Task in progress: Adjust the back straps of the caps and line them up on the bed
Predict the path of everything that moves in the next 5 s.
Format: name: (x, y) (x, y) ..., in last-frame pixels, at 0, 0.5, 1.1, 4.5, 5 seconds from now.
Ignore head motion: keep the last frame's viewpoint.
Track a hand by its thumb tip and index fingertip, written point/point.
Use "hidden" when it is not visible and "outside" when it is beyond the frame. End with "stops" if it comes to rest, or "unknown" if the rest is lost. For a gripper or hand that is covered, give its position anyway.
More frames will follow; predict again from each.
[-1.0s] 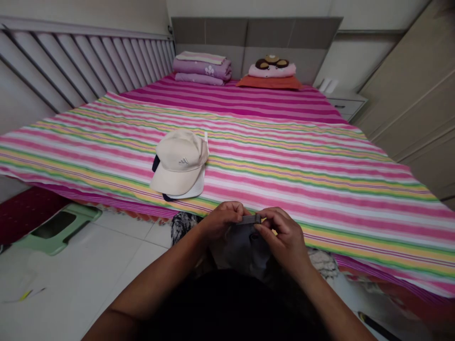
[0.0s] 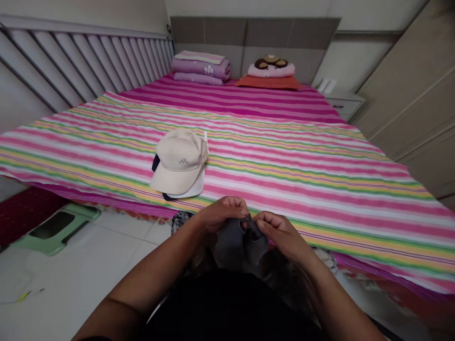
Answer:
gray baseball cap with lettering: (241, 247) (246, 253) (249, 246) hidden (271, 229)
left hand: (249, 213)/(245, 216) (255, 219)/(252, 219) (234, 223)/(251, 220) unknown
right hand: (258, 220)/(255, 228) (266, 213)/(270, 225) (273, 213)/(264, 219) unknown

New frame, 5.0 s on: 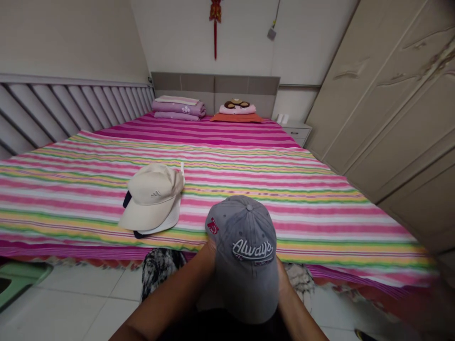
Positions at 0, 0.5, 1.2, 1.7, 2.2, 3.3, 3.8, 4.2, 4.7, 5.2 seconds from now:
gray baseball cap with lettering: (244, 253) (261, 255) (306, 184) (303, 199) stops
right hand: (264, 238)/(249, 242) (292, 250)/(284, 245) (331, 178)/(326, 174) (321, 202)/(318, 208) (329, 201)/(327, 204) (307, 176)/(309, 178) (311, 192)/(309, 196) (254, 255)/(254, 261) (239, 261)/(243, 271) (232, 266)/(238, 277)

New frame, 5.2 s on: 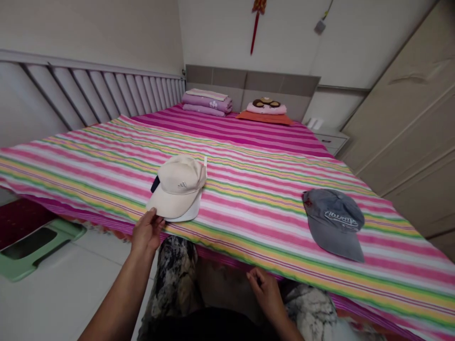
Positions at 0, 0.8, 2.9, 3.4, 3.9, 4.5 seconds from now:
beige baseball cap: (177, 185) (226, 198) (261, 267) (255, 273) (260, 270) (259, 282)
left hand: (156, 209)/(154, 210) (208, 243)/(209, 227) (237, 218)/(240, 224) (231, 223)/(234, 224) (239, 223)/(239, 234) (244, 236)/(247, 230)
right hand: (248, 271)/(252, 284) (264, 237)/(254, 220) (303, 237)/(285, 234) (294, 238)/(277, 237) (309, 248)/(298, 242) (309, 271)/(298, 263)

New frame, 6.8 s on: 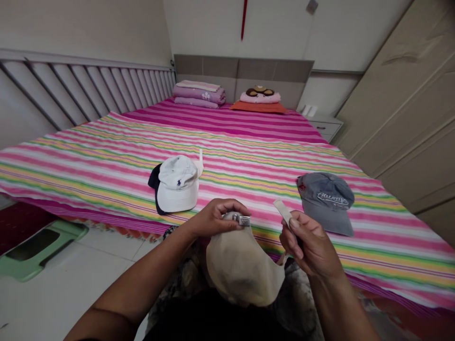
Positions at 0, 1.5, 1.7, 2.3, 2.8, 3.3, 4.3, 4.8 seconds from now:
beige baseball cap: (242, 266) (238, 258) (246, 258) (252, 258) (243, 266) (243, 265) (240, 268) (241, 269)
left hand: (241, 228)/(248, 216) (245, 196)/(246, 191) (251, 195)/(251, 188) (249, 201)/(246, 193) (248, 205)/(249, 199) (247, 205)/(248, 198) (253, 214)/(254, 203) (256, 218)/(255, 205)
right hand: (289, 218)/(289, 227) (297, 208)/(296, 217) (318, 204)/(318, 214) (322, 206)/(321, 214) (276, 213)/(281, 223) (270, 215)/(276, 227) (256, 214)/(264, 225) (260, 213)/(263, 226)

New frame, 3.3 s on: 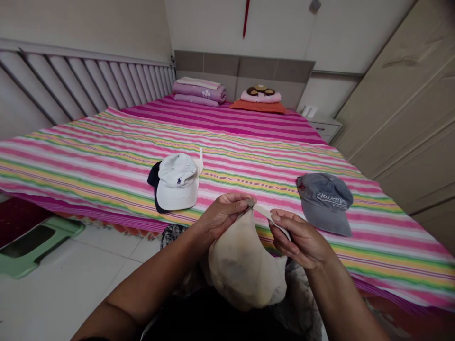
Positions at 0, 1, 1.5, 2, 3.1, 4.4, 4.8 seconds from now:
beige baseball cap: (245, 264) (242, 267) (243, 268) (245, 261) (261, 244) (262, 259) (262, 259)
left hand: (249, 204)/(250, 198) (256, 213)/(256, 203) (259, 217)/(257, 204) (258, 205)/(252, 193) (272, 209)/(266, 195) (270, 222)/(264, 226) (266, 221)/(260, 223)
right hand: (272, 215)/(278, 227) (259, 214)/(266, 225) (262, 212)/(265, 226) (272, 216)/(265, 211) (287, 208)/(290, 223) (280, 223)/(281, 234) (280, 227)/(285, 231)

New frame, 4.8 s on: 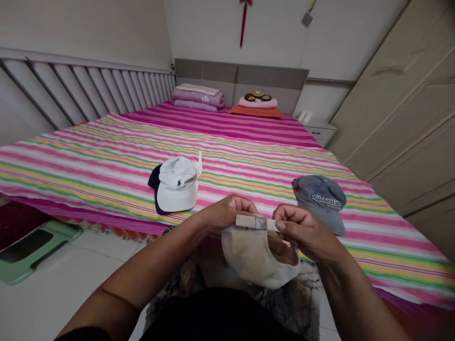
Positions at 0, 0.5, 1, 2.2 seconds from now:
left hand: (261, 218)/(256, 221) (267, 221)/(262, 225) (263, 209)/(265, 224) (264, 218)/(258, 224)

